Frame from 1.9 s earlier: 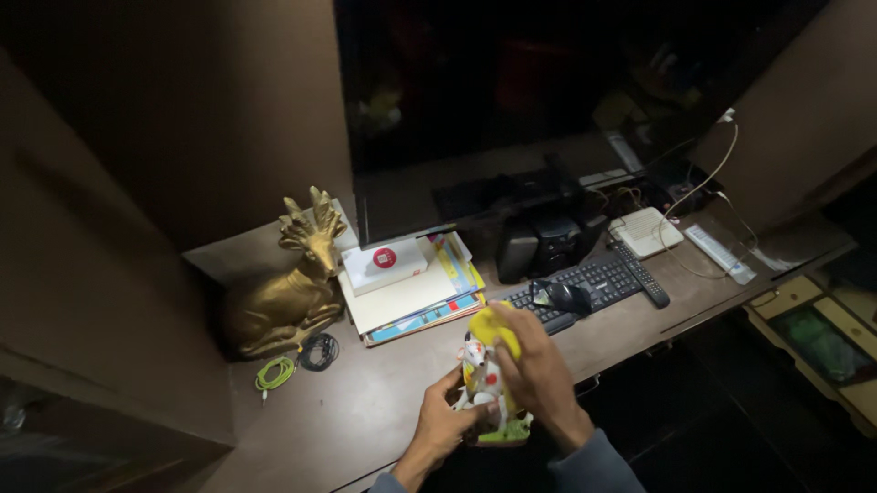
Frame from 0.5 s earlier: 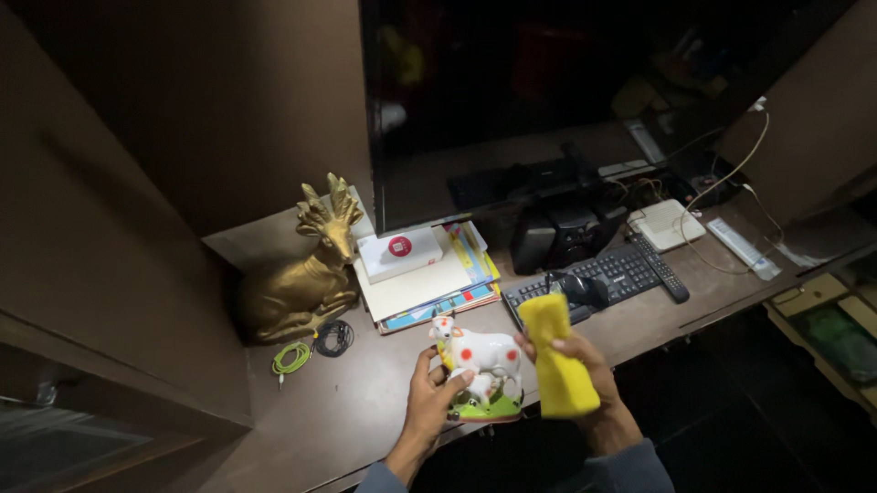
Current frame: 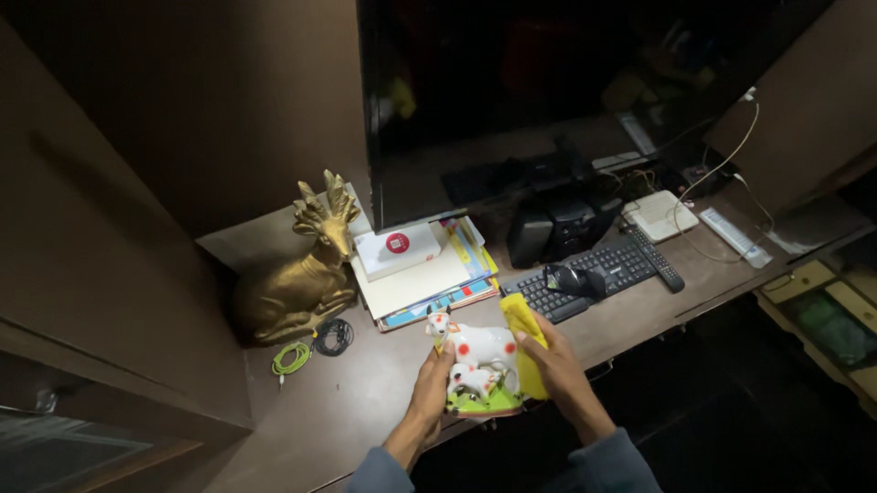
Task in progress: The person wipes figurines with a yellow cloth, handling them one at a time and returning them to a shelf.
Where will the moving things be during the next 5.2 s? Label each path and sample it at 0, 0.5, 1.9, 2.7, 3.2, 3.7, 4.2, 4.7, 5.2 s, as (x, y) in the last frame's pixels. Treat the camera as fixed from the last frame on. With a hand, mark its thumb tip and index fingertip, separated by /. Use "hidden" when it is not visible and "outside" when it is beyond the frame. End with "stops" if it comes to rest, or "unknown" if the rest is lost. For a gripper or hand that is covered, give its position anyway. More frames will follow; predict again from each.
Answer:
white cow-and-calf figurine on green base: (478, 362) (476, 364) (460, 353) (451, 346) (449, 351) (447, 342) (448, 350) (446, 347) (426, 328)
yellow cloth: (525, 342) (526, 371) (474, 383) (529, 348) (458, 385) (532, 364) (464, 384) (468, 383) (523, 362)
left hand: (447, 346)/(464, 340) (457, 346)/(465, 341) (449, 339)/(457, 339) (439, 328)/(434, 321) (436, 333)/(431, 326) (435, 328)/(430, 319) (438, 336)/(432, 326) (438, 332)/(430, 323) (406, 315)/(405, 309)
right hand: (519, 334)/(515, 310) (526, 350)/(520, 317) (486, 381)/(476, 376) (519, 330)/(514, 307) (472, 392)/(453, 375) (531, 339)/(522, 322) (477, 388)/(461, 388) (480, 391)/(459, 373) (534, 341)/(518, 330)

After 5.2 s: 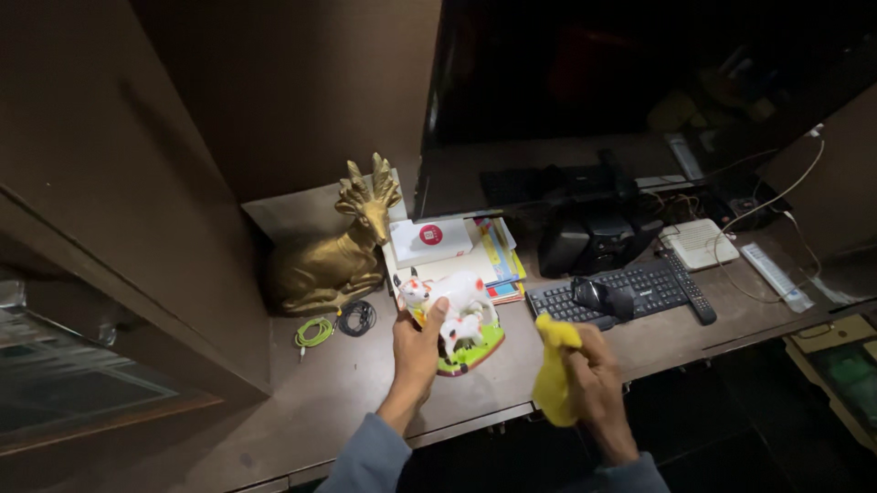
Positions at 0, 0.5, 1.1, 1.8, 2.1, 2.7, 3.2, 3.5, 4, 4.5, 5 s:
white cow-and-calf figurine on green base: (459, 319) (466, 339) (466, 331) (467, 335) (463, 339) (437, 353) (438, 362) (451, 372) (444, 367) (453, 375) (446, 374)
yellow cloth: (554, 367) (499, 365) (517, 367) (537, 348) (521, 321) (458, 340) (456, 350) (447, 333) (440, 374) (456, 329) (455, 346)
left hand: (442, 304)/(440, 298) (444, 316)/(451, 309) (444, 309)/(450, 305) (438, 313)/(448, 311) (437, 318)/(448, 313) (407, 324)/(425, 327) (414, 328)/(431, 338) (440, 338)/(447, 354) (423, 335)/(435, 341) (443, 344)/(443, 352) (430, 334)/(439, 343)
right hand: (567, 347)/(552, 334) (508, 369)/(496, 357) (513, 349)/(502, 330) (546, 319)/(534, 304) (518, 311)/(516, 282) (476, 351)/(454, 339) (478, 364)/(455, 349) (462, 336)/(447, 320) (459, 399)/(434, 379) (476, 330)/(459, 317) (473, 369)/(458, 340)

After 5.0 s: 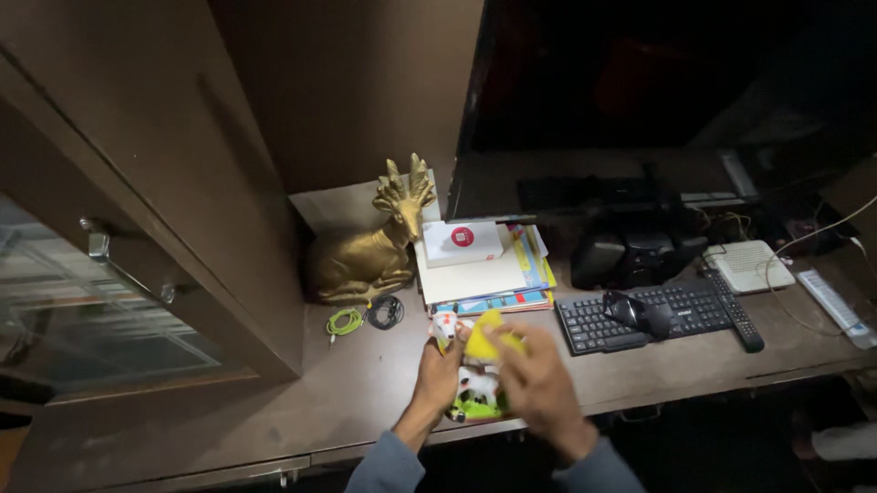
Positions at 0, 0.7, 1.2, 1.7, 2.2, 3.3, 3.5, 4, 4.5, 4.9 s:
white cow-and-calf figurine on green base: (476, 368) (469, 359) (482, 367) (482, 367) (480, 356) (495, 341) (491, 344) (488, 345) (484, 342) (482, 351)
yellow cloth: (486, 338) (473, 354) (511, 322) (552, 347) (527, 363) (479, 369) (481, 395) (509, 380) (573, 363) (515, 376)
left hand: (464, 327)/(472, 338) (453, 326)/(464, 336) (465, 331)/(472, 340) (452, 328)/(465, 335) (445, 319)/(456, 324) (479, 320)/(499, 330) (475, 319)/(493, 320) (481, 319)/(485, 311) (461, 318)/(469, 313) (467, 321)/(470, 315)
right hand: (502, 363)/(489, 333) (487, 380)/(467, 349) (521, 342)/(512, 313) (549, 328)/(542, 310) (545, 380)/(524, 360) (493, 392)/(472, 364) (500, 418)/(474, 398) (524, 385)/(512, 365) (572, 344)/(563, 328) (525, 393)/(512, 378)

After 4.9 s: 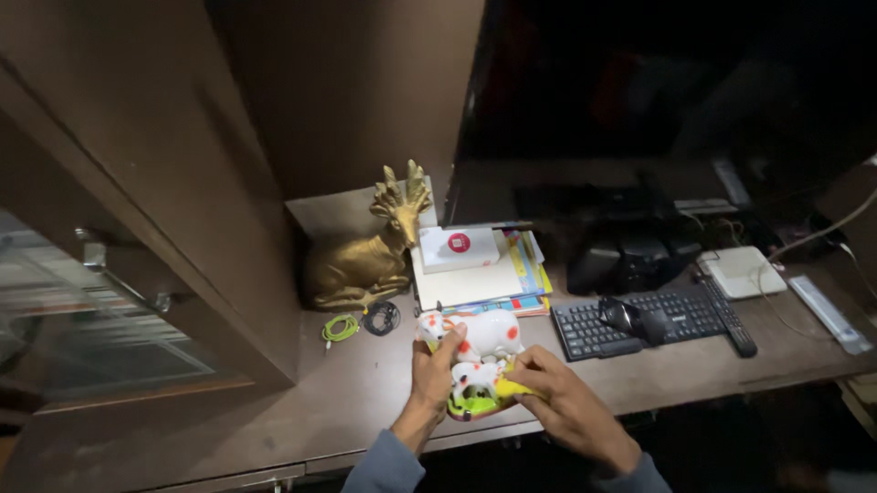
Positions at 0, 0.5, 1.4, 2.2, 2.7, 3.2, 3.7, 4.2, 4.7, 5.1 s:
white cow-and-calf figurine on green base: (477, 359) (472, 347) (473, 339) (471, 333) (479, 372) (495, 401) (492, 381) (472, 363) (470, 367) (499, 375)
yellow cloth: (510, 383) (513, 361) (522, 370) (522, 366) (564, 362) (486, 348) (487, 333) (504, 376) (489, 363) (519, 362)
left hand: (461, 328)/(465, 322) (454, 314)/(461, 305) (443, 307)/(454, 309) (439, 304)/(459, 307) (472, 346)/(467, 339) (503, 383)/(497, 353) (501, 361)/(503, 330) (482, 361)/(477, 324) (477, 369)/(470, 317) (503, 369)/(500, 331)
right hand: (520, 401)/(507, 385) (531, 385)/(511, 350) (519, 389)/(521, 347) (526, 375)/(520, 343) (590, 346)/(574, 332) (505, 373)/(486, 343) (501, 351)/(482, 321) (516, 357)/(504, 328) (474, 340)/(486, 317) (502, 357)/(507, 341)

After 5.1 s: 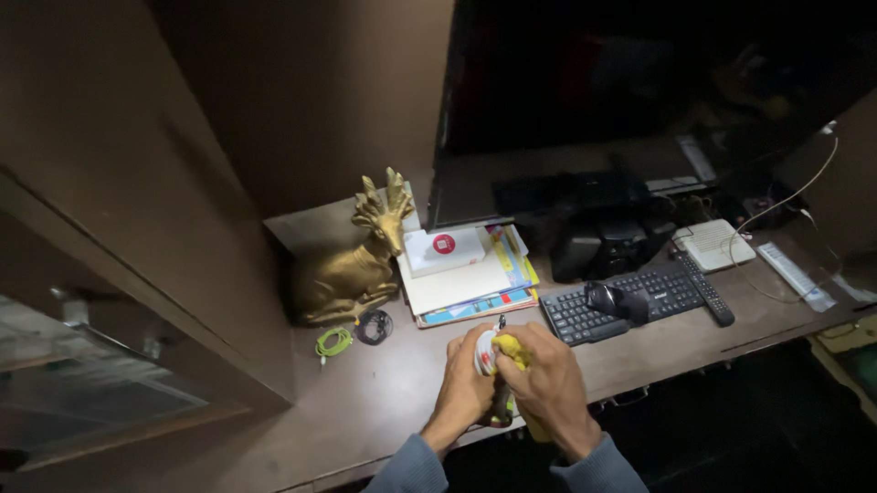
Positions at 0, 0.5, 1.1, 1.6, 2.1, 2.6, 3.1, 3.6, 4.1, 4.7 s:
white cow-and-calf figurine on green base: (495, 370) (524, 376) (519, 370) (514, 373) (503, 378) (485, 382) (470, 395) (472, 398) (476, 397) (488, 397)
yellow cloth: (515, 357) (577, 367) (524, 380) (536, 371) (518, 372) (517, 377) (513, 416) (479, 367) (487, 357) (492, 356)
left hand: (498, 363)/(491, 326) (544, 378)/(517, 336) (525, 379)/(505, 332) (520, 378)/(511, 330) (517, 380)/(499, 334) (485, 364)/(476, 338) (446, 365)/(465, 355) (430, 361)/(463, 347) (431, 365)/(471, 357) (443, 362)/(483, 354)
right hand: (498, 354)/(501, 337) (581, 343)/(576, 299) (534, 392)/(526, 376) (541, 372)/(537, 353) (530, 372)/(524, 353) (502, 346)/(495, 322) (482, 387)/(477, 378) (477, 373)/(468, 359) (478, 363)/(466, 345) (485, 362)/(475, 348)

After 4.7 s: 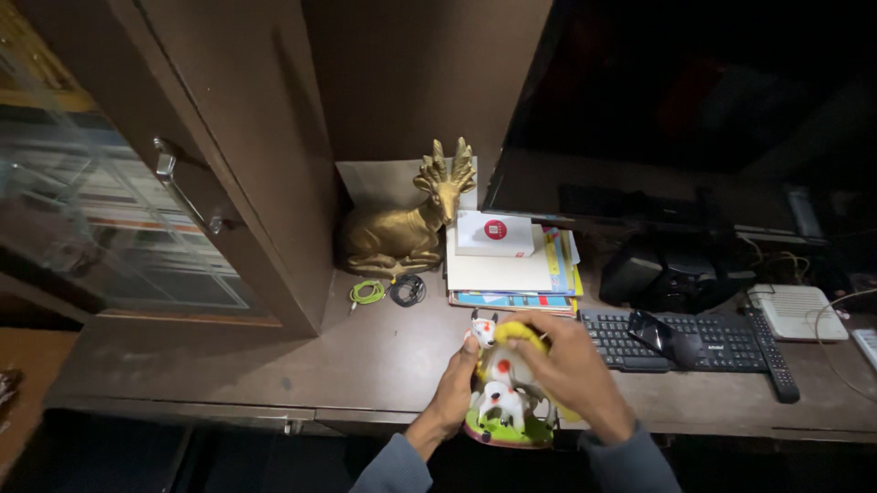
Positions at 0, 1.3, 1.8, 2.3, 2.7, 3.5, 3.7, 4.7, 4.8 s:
white cow-and-calf figurine on green base: (504, 382) (492, 366) (487, 384) (487, 374) (488, 355) (447, 318) (454, 318) (509, 361) (512, 366)
yellow cloth: (519, 340) (551, 358) (517, 346) (534, 366) (527, 374) (486, 348) (470, 354) (537, 335) (541, 311)
left hand: (469, 335)/(510, 342) (437, 323)/(476, 319) (452, 325)/(474, 350) (455, 301)/(477, 329) (454, 292)/(481, 313) (428, 276)/(451, 299) (439, 277)/(453, 311) (500, 312)/(523, 344) (507, 315)/(526, 350)
right hand: (510, 343)/(504, 328) (556, 332)/(543, 324) (505, 354)/(510, 341) (542, 364)/(532, 341) (523, 363)/(522, 340) (496, 351)/(500, 319) (475, 370)/(466, 338) (548, 345)/(535, 323) (548, 318)/(539, 298)

